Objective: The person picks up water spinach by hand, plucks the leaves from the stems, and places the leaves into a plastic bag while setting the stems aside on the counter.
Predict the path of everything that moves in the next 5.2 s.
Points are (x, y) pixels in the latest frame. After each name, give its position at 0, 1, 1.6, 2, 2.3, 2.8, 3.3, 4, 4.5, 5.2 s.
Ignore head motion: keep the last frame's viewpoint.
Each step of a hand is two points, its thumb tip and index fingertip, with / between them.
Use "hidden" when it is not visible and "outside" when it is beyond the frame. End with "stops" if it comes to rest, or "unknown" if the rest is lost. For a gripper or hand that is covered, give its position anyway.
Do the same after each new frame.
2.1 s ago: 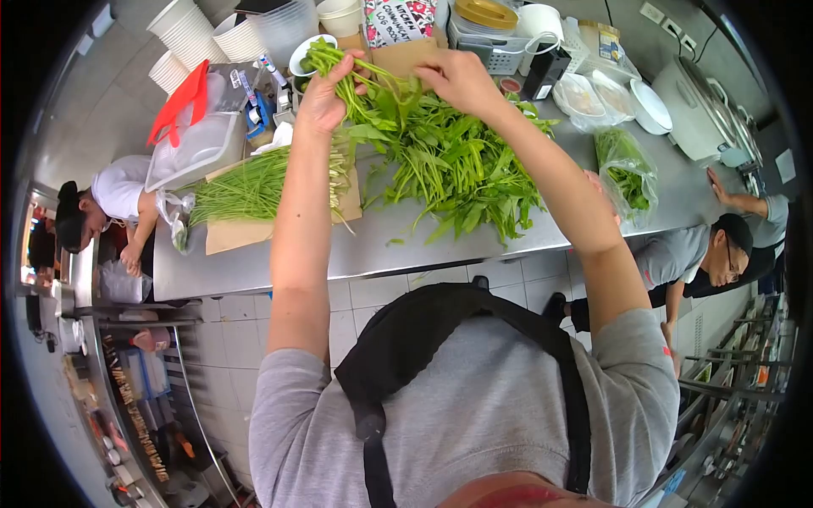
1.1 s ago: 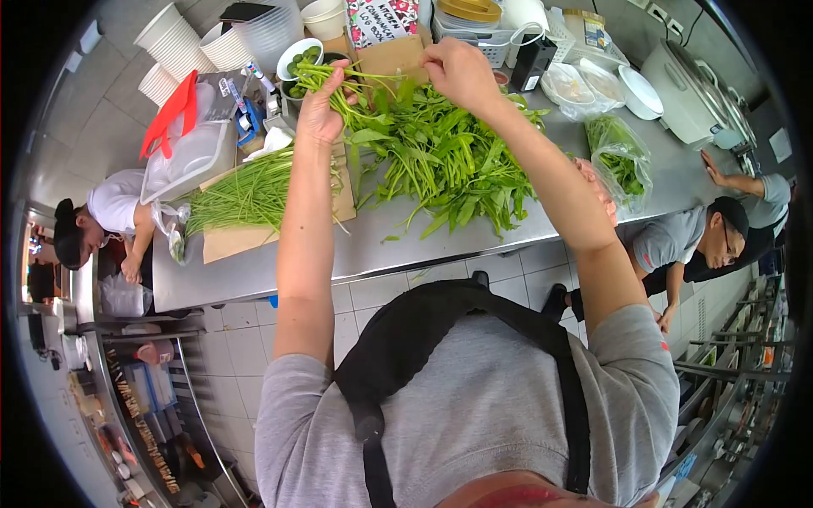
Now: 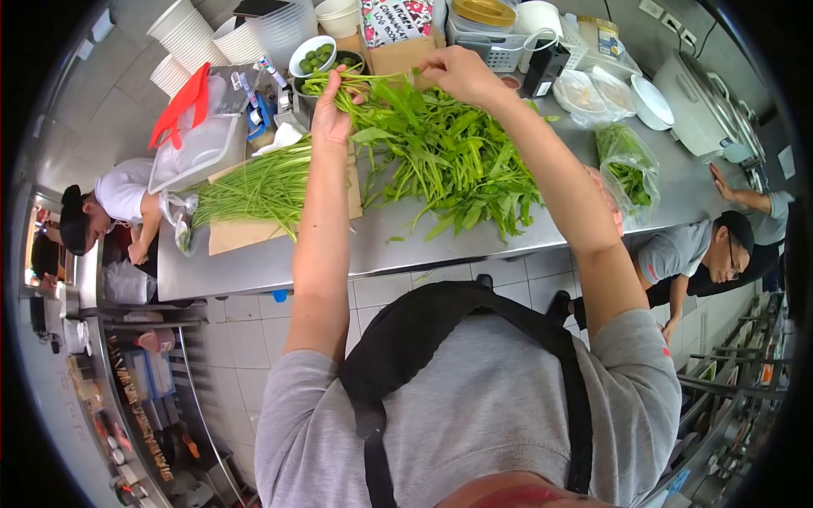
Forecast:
bunch of water spinach: (366, 100) (359, 104) (368, 104) (386, 99) (379, 101) (377, 102) (384, 100) (381, 102) (384, 98) (496, 78)
left hand: (330, 70)/(342, 64) (322, 74)/(336, 70) (342, 69)/(356, 65) (376, 64)/(379, 62) (353, 66)/(364, 66) (340, 64)/(356, 63) (368, 66)/(376, 66) (350, 67)/(363, 68) (352, 63)/(365, 67) (405, 70)/(407, 58)
right hand: (424, 70)/(425, 64) (468, 88)/(470, 84) (393, 98)/(389, 87) (396, 89)/(397, 84) (447, 65)/(442, 54) (436, 65)/(431, 55) (453, 57)/(452, 50) (459, 66)/(456, 58) (411, 65)/(415, 45) (507, 49)/(501, 49)

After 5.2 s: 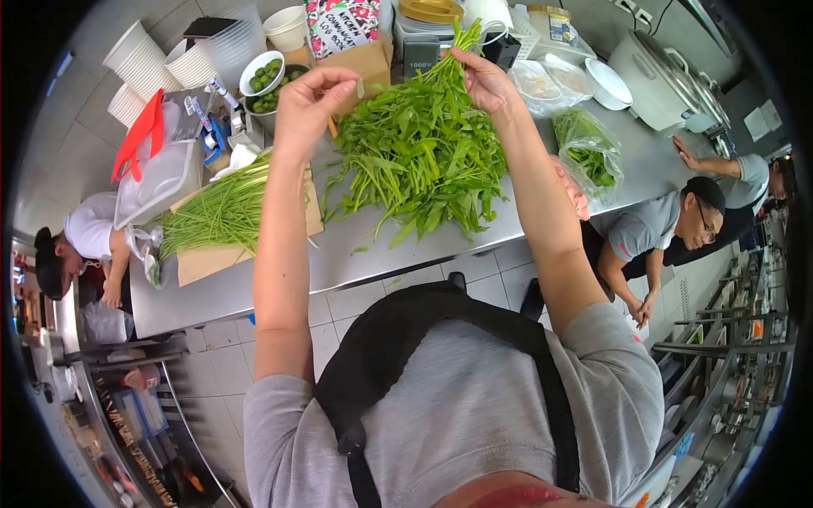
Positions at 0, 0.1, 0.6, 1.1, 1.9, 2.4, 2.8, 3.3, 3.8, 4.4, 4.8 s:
bunch of water spinach: (445, 76) (449, 77) (475, 78) (504, 101) (622, 185) (583, 141) (584, 138) hidden hidden hidden hidden
clear plastic bag of greens: (588, 150) (588, 150) (588, 150) (588, 150) (611, 152) (611, 145) (591, 146) stops
left hand: (349, 79)/(351, 67) (360, 85)/(361, 72) (388, 121)/(384, 116) (443, 73)/(458, 53) (584, 149)/(611, 130) (588, 181)/(618, 180) (556, 175)/(584, 171) (362, 147)/(364, 158) (377, 142)/(383, 133) (386, 54)/(389, 59) (406, 76)/(406, 77)
right hand: (454, 47)/(448, 47) (458, 46)/(452, 46) (486, 51)/(480, 50) (503, 81)/(502, 90) (639, 187)/(634, 182) (586, 145)/(587, 142) (582, 153)/(586, 144) (516, 177)/(505, 166) (468, 128)/(454, 127) (426, 74)/(423, 70) (408, 82)/(413, 76)

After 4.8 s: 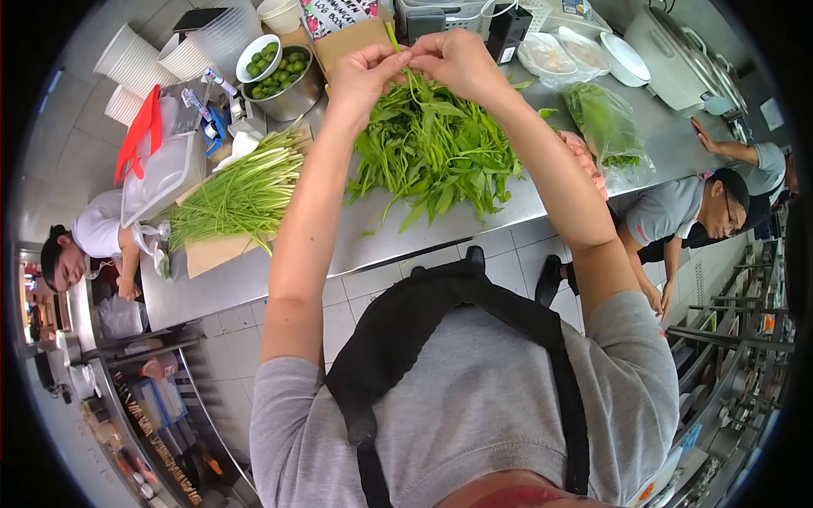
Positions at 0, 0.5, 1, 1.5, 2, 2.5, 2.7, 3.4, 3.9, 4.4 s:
water spinach sprig: (409, 72) (401, 91) (406, 76) hidden hidden hidden hidden hidden hidden hidden
bunch of water spinach: hidden hidden hidden hidden (460, 24) (425, 48) (429, 44) (424, 72) (401, 61) (388, 62)
left hand: (408, 51)/(407, 52) (397, 66)/(398, 76) (387, 59)/(387, 68) (424, 179)/(415, 171) (417, 166)/(405, 164) (425, 30)/(424, 30) (431, 27)/(426, 27) (416, 39)/(424, 41) (384, 26)/(396, 26) (363, 27)/(371, 21)
right hand: (410, 58)/(416, 51) (443, 82)/(442, 72) (439, 56)/(442, 58) (453, 123)/(450, 127) (483, 3)/(489, 11) (431, 26)/(437, 29) (438, 29)/(442, 20) (428, 66)/(422, 67) (428, 49)/(426, 48) (443, 61)/(438, 57)

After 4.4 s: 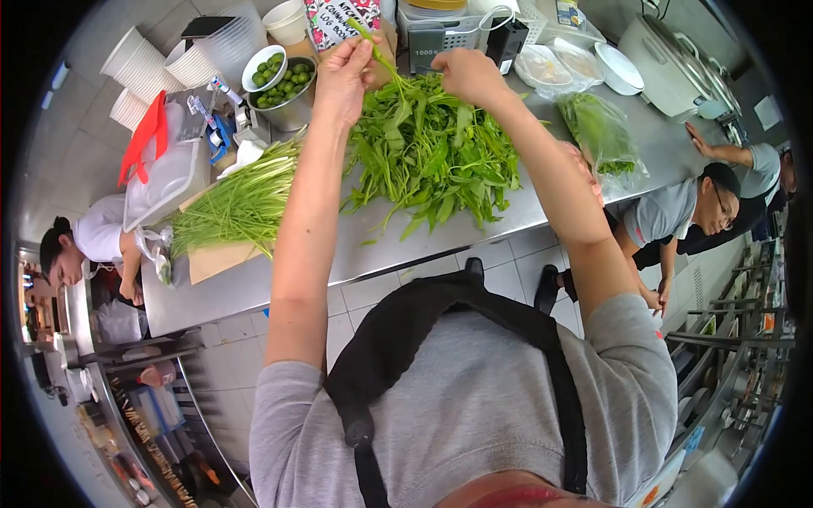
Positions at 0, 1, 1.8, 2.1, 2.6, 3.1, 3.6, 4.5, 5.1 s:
bunch of water spinach: (393, 74) (355, 132) (403, 57) (397, 58) (391, 62) (359, 56) (320, 74) (330, 91) (326, 117)
left hand: (369, 40)/(376, 35) (334, 91)/(343, 92) (404, 30)/(405, 22) (408, 34)/(403, 28) (381, 42)/(386, 40) (332, 27)/(339, 20) (287, 48)/(291, 47) (336, 48)/(340, 41) (333, 86)/(339, 79)
right hand: (443, 73)/(439, 70) (429, 137)/(424, 136) (421, 52)/(421, 59) (424, 32)/(423, 31) (415, 80)/(415, 65) (387, 80)/(390, 80) (456, 65)/(440, 59) (425, 71)/(417, 65) (392, 58)/(395, 58)

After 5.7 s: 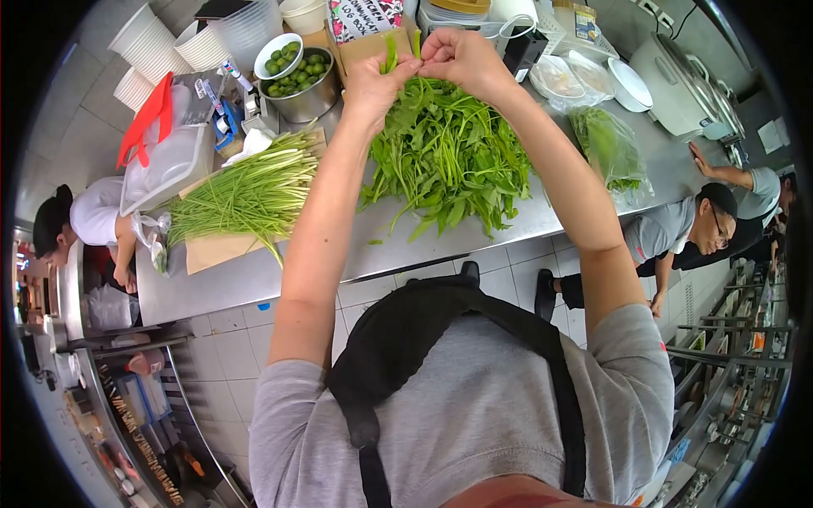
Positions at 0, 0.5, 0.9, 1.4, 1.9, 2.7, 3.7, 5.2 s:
bunch of water spinach: (401, 79) (391, 99) (325, 133) (332, 141) (409, 80) (402, 87) (374, 87) (373, 100)
left hand: (420, 57)/(416, 60) (406, 80)/(404, 83) (327, 105)/(335, 98) (335, 115)/(340, 108) (425, 63)/(421, 58) (421, 69)/(419, 66) (381, 61)/(381, 61) (351, 63)/(363, 65)
right hand: (428, 63)/(431, 56) (422, 69)/(422, 68) (443, 109)/(425, 109) (420, 81)/(410, 78) (435, 56)/(435, 57) (423, 82)/(429, 77) (487, 67)/(477, 58) (404, 95)/(402, 92)

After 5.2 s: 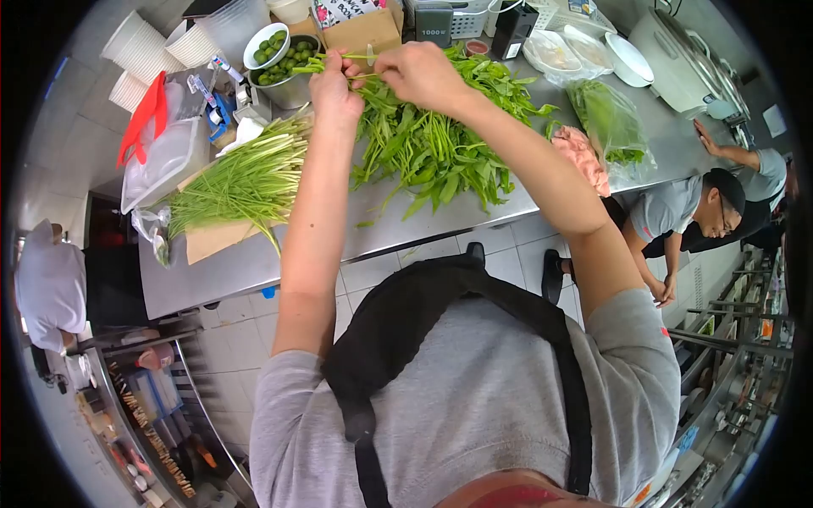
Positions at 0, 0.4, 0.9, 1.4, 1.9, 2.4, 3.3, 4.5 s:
bunch of water spinach: (356, 79) (325, 110) (355, 100) (425, 42) (386, 79) (348, 113) (404, 82) (665, 129)
left hand: (333, 45)/(344, 46) (303, 77)/(313, 81) (360, 62)/(370, 63) (451, 24)/(445, 24) (391, 57)/(388, 56) (352, 89)/(347, 85) (395, 36)/(414, 38) (511, 95)/(517, 84)
right hand: (386, 71)/(383, 68) (441, 121)/(436, 122) (470, 9)/(476, 20) (467, 16)/(469, 26) (476, 59)/(471, 50) (457, 124)/(447, 123) (480, 84)/(460, 73) (683, 125)/(677, 118)

